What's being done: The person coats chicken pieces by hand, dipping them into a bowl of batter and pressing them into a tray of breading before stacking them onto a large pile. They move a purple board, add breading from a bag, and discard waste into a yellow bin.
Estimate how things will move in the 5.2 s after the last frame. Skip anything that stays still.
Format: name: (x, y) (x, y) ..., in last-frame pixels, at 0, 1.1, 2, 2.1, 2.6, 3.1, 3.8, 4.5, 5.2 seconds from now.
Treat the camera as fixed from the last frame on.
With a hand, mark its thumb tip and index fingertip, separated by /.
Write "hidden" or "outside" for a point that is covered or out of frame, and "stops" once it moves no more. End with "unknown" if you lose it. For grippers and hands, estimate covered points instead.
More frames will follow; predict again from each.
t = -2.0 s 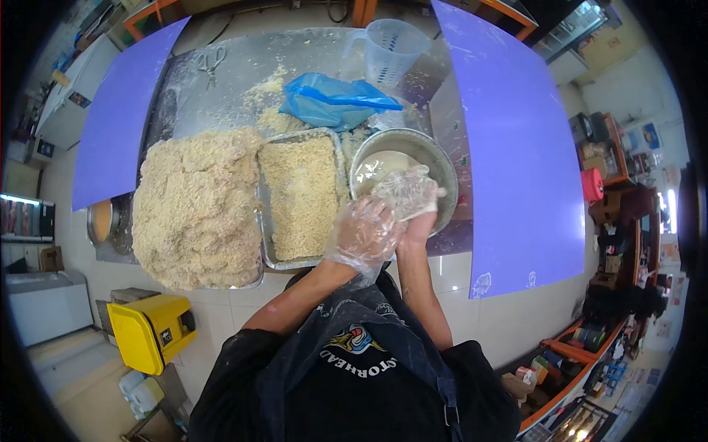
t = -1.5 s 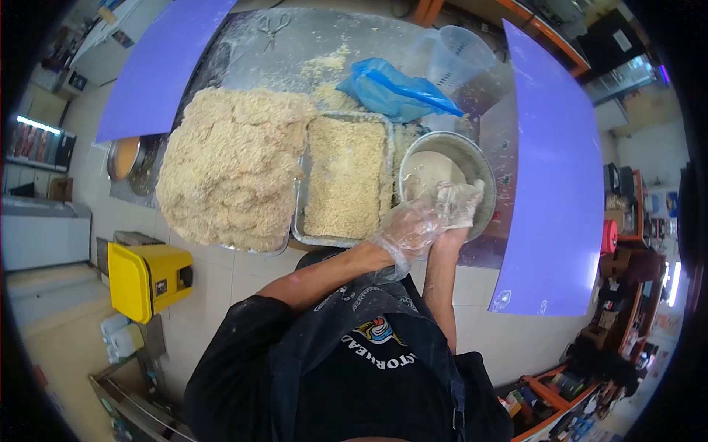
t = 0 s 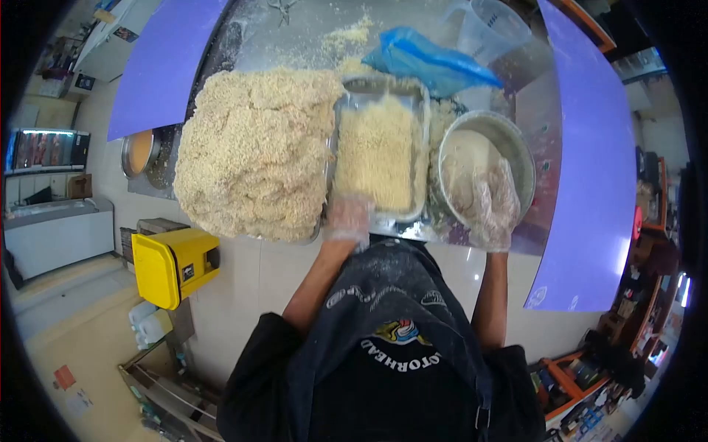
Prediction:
metal tray of breading: (379, 149) (381, 165) stops
left hand: (363, 226)/(361, 221) (375, 187)/(391, 167) (411, 155)/(402, 145) (413, 158)/(403, 149) (383, 147)/(379, 172) (398, 191)/(380, 193) (373, 148)/(385, 158) (533, 24)/(520, 2) (393, 177)/(387, 149)
right hand: (480, 192)/(499, 171) (488, 188)/(495, 176) (491, 188)/(495, 178) (492, 187)/(495, 178) (493, 188)/(494, 179) (492, 188)/(494, 180) (493, 185)/(492, 177) (477, 194)/(477, 194) (444, 170)/(446, 167)

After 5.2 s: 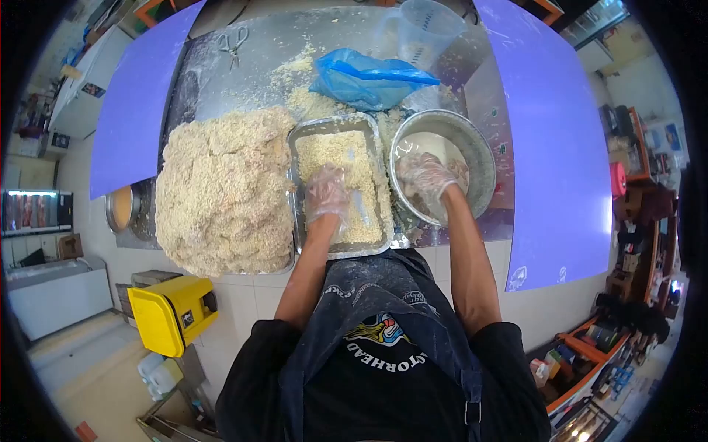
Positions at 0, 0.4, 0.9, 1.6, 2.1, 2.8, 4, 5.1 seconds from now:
blue plastic bag of breading: (370, 81) (370, 81) (370, 81) (370, 81) (370, 81) (370, 81) (386, 52) (423, 214)
left hand: (354, 194)/(344, 169) (335, 141)/(320, 139) (350, 192)/(337, 165) (360, 217)/(348, 174) (354, 187)/(337, 155) (353, 221)/(348, 200) outside (439, 144)/(411, 148)
right hand: (401, 177)/(404, 173) (441, 144)/(440, 132) (418, 187)/(418, 182) (417, 175)/(419, 163) (433, 161)/(433, 159) (437, 193)/(442, 184) (462, 165)/(492, 124) (451, 275)/(491, 256)

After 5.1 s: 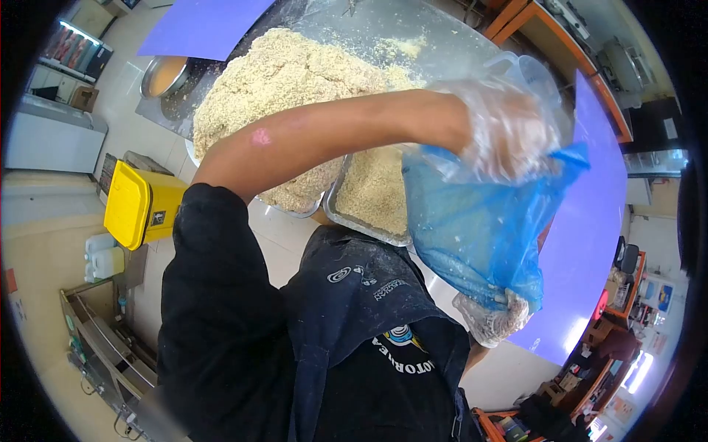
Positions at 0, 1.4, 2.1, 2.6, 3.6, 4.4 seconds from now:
blue plastic bag of breading: (481, 227) (469, 103) stops
chicken piece: hidden hidden (471, 198) (483, 196) (469, 196) (494, 202)
left hand: (544, 176)/(516, 167) (410, 191)/(401, 154) (397, 235)/(395, 199) (396, 224)/(390, 189) (395, 217)/(389, 189) (430, 172)/(432, 151)
right hand: (463, 294)/(509, 291) (472, 183)/(476, 177) (477, 201)/(474, 196) (500, 195)/(493, 190) (467, 194)/(464, 190) (502, 194)/(502, 191)

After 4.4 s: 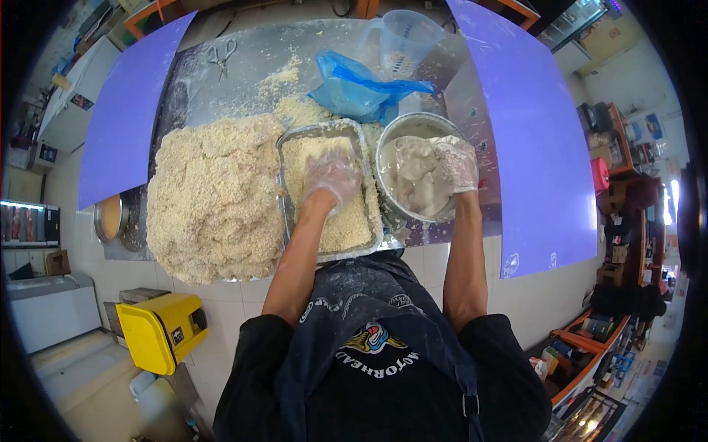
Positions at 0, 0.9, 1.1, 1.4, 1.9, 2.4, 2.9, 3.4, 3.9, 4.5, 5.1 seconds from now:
chicken piece: (434, 161) (399, 128) (339, 121) (321, 164) stops
left hand: (359, 175)/(351, 154) (337, 251)/(324, 231) (315, 217)/(305, 200) (329, 168)/(297, 160) (339, 198)/(297, 173) (360, 192)/(342, 166) (329, 142)/(299, 132) (322, 156)/(303, 130) (359, 215)/(352, 197) (353, 180)/(343, 164) (358, 222)/(347, 205)
right hand: (435, 151)/(433, 149) (393, 110)/(396, 109) (340, 133)/(332, 126) (364, 201)/(358, 187) (426, 195)/(427, 188) (421, 191)/(422, 187) stops

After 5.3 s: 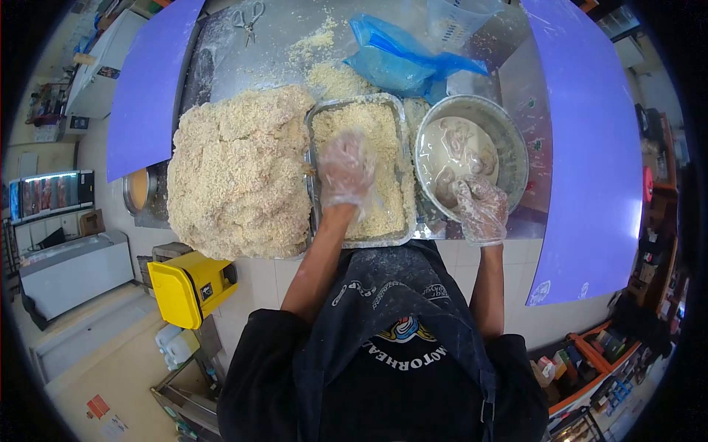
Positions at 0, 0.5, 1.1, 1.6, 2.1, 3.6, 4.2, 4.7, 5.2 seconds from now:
chicken piece: (357, 139) (362, 140) (350, 139) (330, 170) (209, 176) (245, 136) stops
chicken piece: hidden hidden hidden hidden hidden hidden (458, 166) (484, 178) (446, 162)
left hand: (376, 154)/(358, 134) (396, 152)/(380, 120) (353, 150)/(354, 112) (339, 194)/(323, 136) (179, 198)/(167, 124) (126, 333)/(120, 263) (325, 274)/(361, 237) (316, 256)/(354, 221) (298, 253)/(340, 219)
right hand: (462, 187)/(464, 183) (464, 186)/(467, 181) (464, 187)/(466, 182) (465, 186)/(467, 177) (462, 189)/(464, 178) (487, 155)/(485, 147) (452, 156)/(457, 141) (504, 138)/(507, 137) (437, 157)/(437, 148)

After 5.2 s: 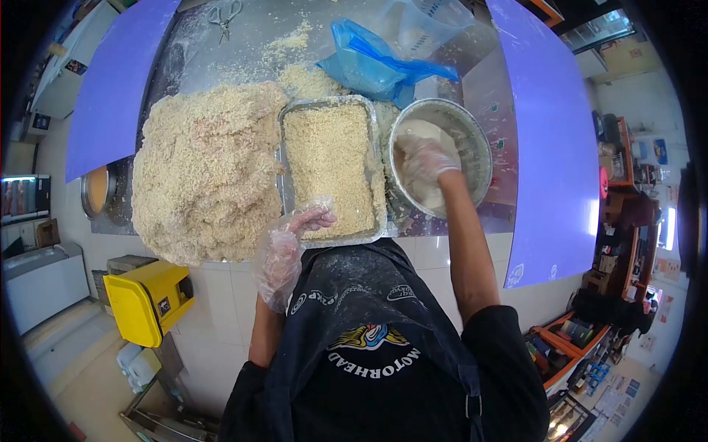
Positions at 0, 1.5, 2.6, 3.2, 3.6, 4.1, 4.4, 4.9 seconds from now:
chicken piece: (415, 161) (463, 150) (449, 161) (334, 149) stops
left hand: (287, 243)/(322, 210) (352, 176)/(356, 164) (322, 255)/(309, 231) (326, 159)/(288, 140) (356, 215)/(330, 192) (365, 222)/(360, 187) (358, 225)/(335, 195) (362, 149)/(337, 116)
right hand: (406, 156)/(405, 148) (473, 137)/(468, 131) (448, 147)/(448, 140) (360, 175)/(359, 164) (430, 180)/(429, 167) (431, 186)/(430, 174) stops

